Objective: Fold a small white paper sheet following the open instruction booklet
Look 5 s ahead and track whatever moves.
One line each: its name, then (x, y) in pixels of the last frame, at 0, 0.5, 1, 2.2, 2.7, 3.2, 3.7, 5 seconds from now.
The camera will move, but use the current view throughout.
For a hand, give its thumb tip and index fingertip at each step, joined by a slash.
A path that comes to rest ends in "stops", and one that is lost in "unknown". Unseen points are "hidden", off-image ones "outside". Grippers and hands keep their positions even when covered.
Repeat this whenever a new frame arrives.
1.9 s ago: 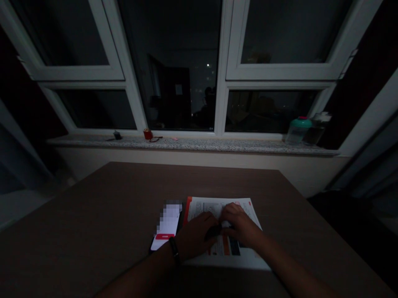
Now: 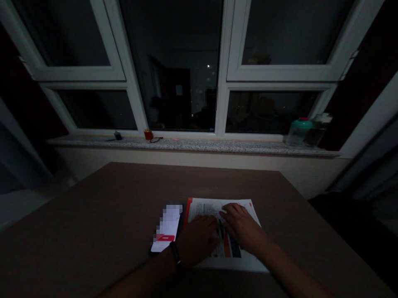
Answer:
left hand: (217, 240)/(222, 231) (218, 239)/(223, 228) (218, 241)/(222, 225) (219, 241)/(224, 223) (220, 240)/(224, 222) (218, 241)/(223, 223) (220, 252)/(226, 225) (221, 252)/(225, 224)
right hand: (225, 224)/(218, 215) (225, 224)/(220, 216) (224, 223)/(218, 212) (223, 224)/(216, 213) (222, 237)/(217, 213) (226, 226)/(216, 214) stops

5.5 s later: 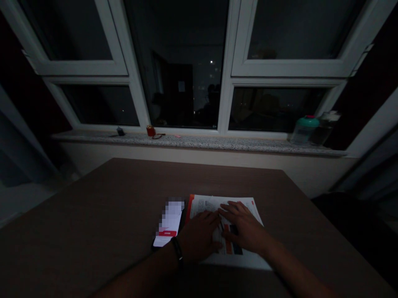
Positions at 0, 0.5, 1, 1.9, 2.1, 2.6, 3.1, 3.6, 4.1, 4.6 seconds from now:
left hand: (222, 248)/(225, 221) (218, 242)/(225, 224) (217, 243)/(226, 222) (218, 241)/(224, 223) (218, 241)/(223, 224) (218, 239)/(224, 225) (217, 239)/(223, 229) (216, 239)/(223, 227) (217, 239)/(224, 225) (219, 242)/(221, 230)
right hand: (226, 234)/(218, 211) (229, 224)/(216, 211) (227, 225)/(216, 211) (241, 209)/(236, 206) (242, 214)/(241, 214) (226, 219)/(227, 219) (225, 232)/(228, 232) (225, 227)/(228, 228) (226, 218)/(230, 220) (226, 220)/(229, 221)

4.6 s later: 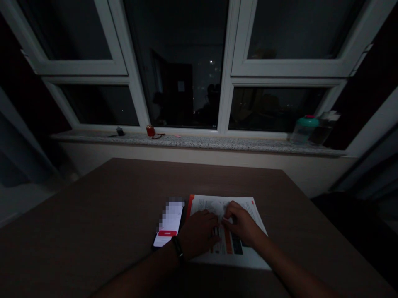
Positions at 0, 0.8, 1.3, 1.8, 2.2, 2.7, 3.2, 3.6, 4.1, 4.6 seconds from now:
left hand: (219, 241)/(221, 230) (217, 240)/(222, 232) (217, 242)/(220, 234) (217, 236)/(224, 222) (216, 235)/(223, 224) (219, 237)/(223, 224) (219, 238)/(222, 226) (219, 237)/(222, 230) (209, 233)/(223, 228) (210, 234)/(225, 230)
right hand: (226, 220)/(229, 221) (226, 222)/(228, 223) (234, 210)/(237, 212) (226, 219)/(230, 220) (225, 229)/(228, 229) (228, 216)/(231, 218) (229, 213)/(232, 215) (229, 218)/(232, 220) (240, 209)/(238, 210) (232, 226)/(223, 220)

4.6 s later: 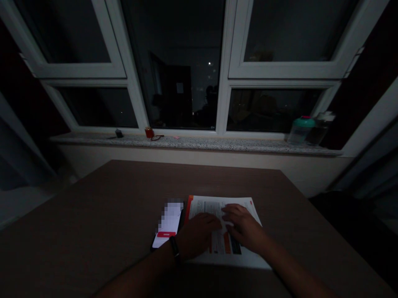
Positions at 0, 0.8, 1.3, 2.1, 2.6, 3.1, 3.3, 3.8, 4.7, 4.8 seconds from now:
small folded printed paper sheet: (218, 233) (218, 230) (217, 223) (219, 225) (222, 223) (224, 220) (222, 216) (221, 217) (224, 222) (224, 222)
left hand: (208, 235)/(223, 230) (210, 227)/(220, 218) (207, 222)/(211, 219) (218, 236)/(220, 220) (216, 228)/(220, 207) (220, 239)/(226, 232) (218, 239)/(225, 229) (226, 251)/(231, 230) (233, 267)/(230, 232) (234, 270)/(229, 233)
right hand: (231, 226)/(222, 221) (226, 227)/(219, 220) (230, 226)/(225, 221) (226, 239)/(220, 219) (221, 213)/(226, 221) (222, 210)/(223, 214) (223, 215)/(222, 211) (227, 211)/(227, 211) (232, 212)/(227, 211) (232, 211)/(227, 208)

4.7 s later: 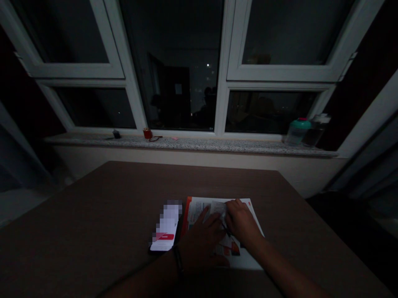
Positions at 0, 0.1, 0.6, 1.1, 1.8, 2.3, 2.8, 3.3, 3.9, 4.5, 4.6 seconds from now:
small folded printed paper sheet: (223, 223) (223, 224) (221, 222) (219, 218) (216, 215) stops
left hand: (233, 269)/(229, 233) (233, 272)/(228, 234) (235, 263)/(230, 233) (224, 252)/(225, 229) (219, 250)/(223, 228) (217, 244)/(220, 231) (220, 255)/(224, 228) (222, 260)/(227, 228) (221, 271)/(226, 237) (221, 273)/(226, 245) (220, 272)/(225, 243)
right hand: (230, 213)/(226, 212) (231, 212)/(226, 209) (230, 214)/(223, 210) (232, 220)/(225, 219) (228, 226)/(218, 221) (227, 231)/(215, 220) (226, 228)/(215, 215) (225, 226)/(215, 215) (227, 226)/(215, 215) (224, 228)/(215, 215) (224, 228)/(215, 215)

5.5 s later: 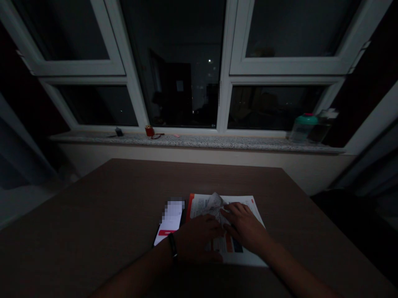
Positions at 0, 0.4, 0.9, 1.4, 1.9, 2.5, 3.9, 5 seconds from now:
left hand: (225, 265)/(230, 237) (224, 265)/(230, 236) (222, 268)/(230, 238) (224, 262)/(228, 232) (222, 257)/(225, 243) (222, 260)/(225, 241) (209, 213)/(206, 213) (209, 214)/(205, 213)
right hand: (226, 226)/(218, 213) (225, 225)/(218, 212) (225, 225)/(219, 212) (225, 214)/(219, 213) (228, 217)/(224, 213) (232, 211)/(226, 212) (224, 227)/(213, 219) (223, 227)/(212, 218)

